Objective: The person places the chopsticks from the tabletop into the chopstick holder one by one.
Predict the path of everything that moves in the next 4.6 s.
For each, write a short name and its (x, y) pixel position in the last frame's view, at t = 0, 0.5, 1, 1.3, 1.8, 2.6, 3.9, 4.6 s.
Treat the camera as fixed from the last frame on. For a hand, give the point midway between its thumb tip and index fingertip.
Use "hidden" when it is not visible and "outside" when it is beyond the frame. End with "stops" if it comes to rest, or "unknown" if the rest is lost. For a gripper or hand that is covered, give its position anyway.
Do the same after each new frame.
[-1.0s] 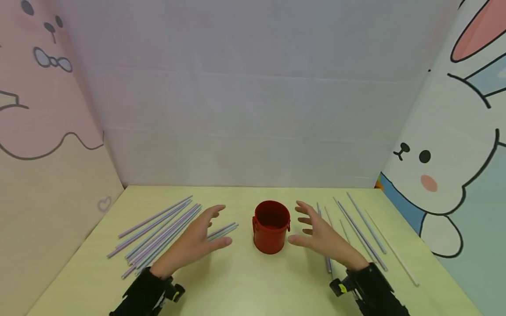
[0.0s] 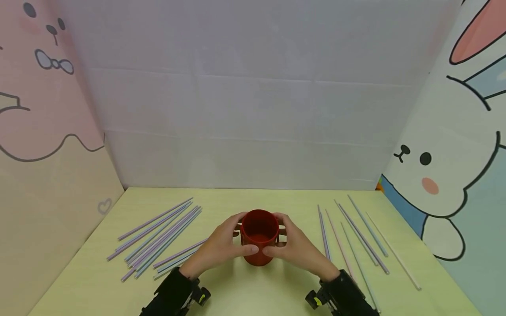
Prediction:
light blue chopstick: (327, 247) (327, 247) (327, 247) (327, 247) (327, 247) (327, 244) (259, 232) (242, 214)
left hand: (255, 231) (250, 237) (246, 236) (235, 236) (221, 253) (217, 251) (255, 237) (236, 221)
right hand: (265, 232) (258, 238) (277, 231) (306, 232) (324, 246) (333, 250) (269, 239) (277, 208)

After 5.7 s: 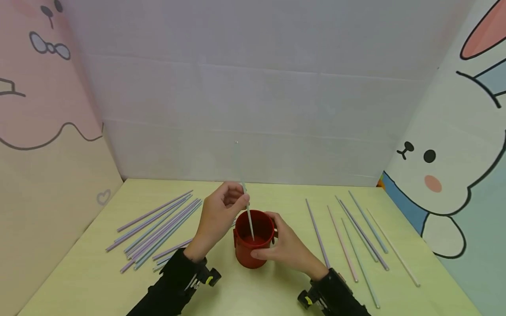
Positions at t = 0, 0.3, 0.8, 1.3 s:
light blue chopstick: (245, 192) (250, 198) (254, 199) (270, 204)
left hand: (246, 195) (251, 203) (253, 210) (252, 208)

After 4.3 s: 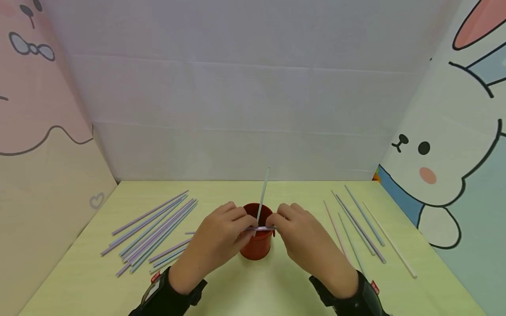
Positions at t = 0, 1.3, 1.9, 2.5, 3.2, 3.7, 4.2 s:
purple chopstick: (259, 229) (225, 184) (228, 175) (248, 194) (253, 198) (261, 200) (261, 200)
left hand: (254, 230) (225, 183) (229, 175) (247, 193) (247, 197) (226, 201) (209, 225)
right hand: (274, 229) (259, 223) (258, 225) (258, 225) (259, 224) (306, 218) (337, 237)

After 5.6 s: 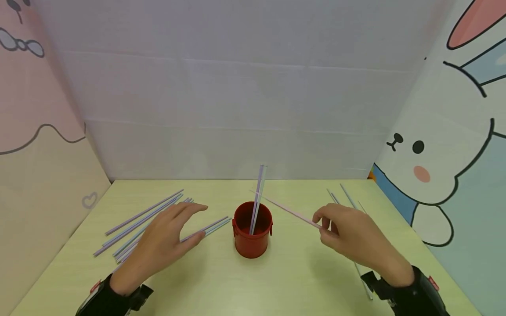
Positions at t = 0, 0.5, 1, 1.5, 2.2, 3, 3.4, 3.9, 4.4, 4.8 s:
pink chopstick: (296, 214) (266, 240) (259, 253) (250, 243) (237, 174) (245, 195) (248, 197) (255, 199) stops
pale green chopstick: (358, 271) (358, 271) (358, 271) (358, 271) (358, 271) (358, 271) (358, 271) (358, 271) (358, 271) (355, 254)
left hand: (204, 221) (239, 236) (251, 253) (244, 244) (236, 177) (244, 200) (245, 202) (231, 203) (213, 228) (209, 233)
right hand: (319, 227) (282, 243) (267, 251) (269, 231) (262, 221) (255, 225) (256, 225) (288, 219) (339, 238) (349, 250)

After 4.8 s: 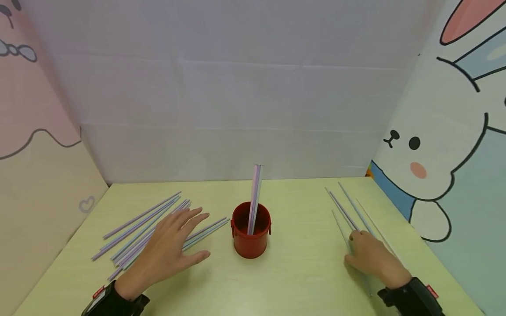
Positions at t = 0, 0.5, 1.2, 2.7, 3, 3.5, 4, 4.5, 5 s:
pale green chopstick: (350, 251) (347, 249) (293, 250) (241, 231) (222, 199) (238, 173) (242, 192) (246, 196) (251, 197)
left hand: (208, 234) (207, 237) (226, 231) (236, 235) (225, 201) (240, 184) (244, 201) (245, 206) (241, 203)
right hand: (348, 248) (347, 249) (302, 251) (272, 222) (270, 216) (257, 223) (255, 223) (256, 223) (263, 220)

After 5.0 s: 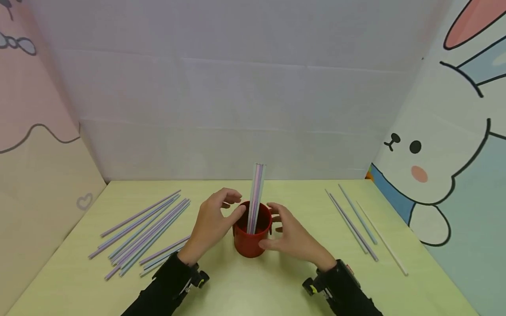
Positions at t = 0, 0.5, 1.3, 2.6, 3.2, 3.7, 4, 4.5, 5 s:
pale green chopstick: (346, 221) (346, 221) (347, 225) (277, 228) (250, 241) (235, 233) (228, 218) (226, 187) (241, 188)
left hand: (241, 203) (215, 219) (200, 240) (219, 227) (243, 245) (237, 234) (233, 218) (227, 183) (240, 183)
right hand: (263, 221) (332, 222) (351, 235) (284, 232) (256, 242) (259, 223) (264, 211) (253, 222) (252, 223)

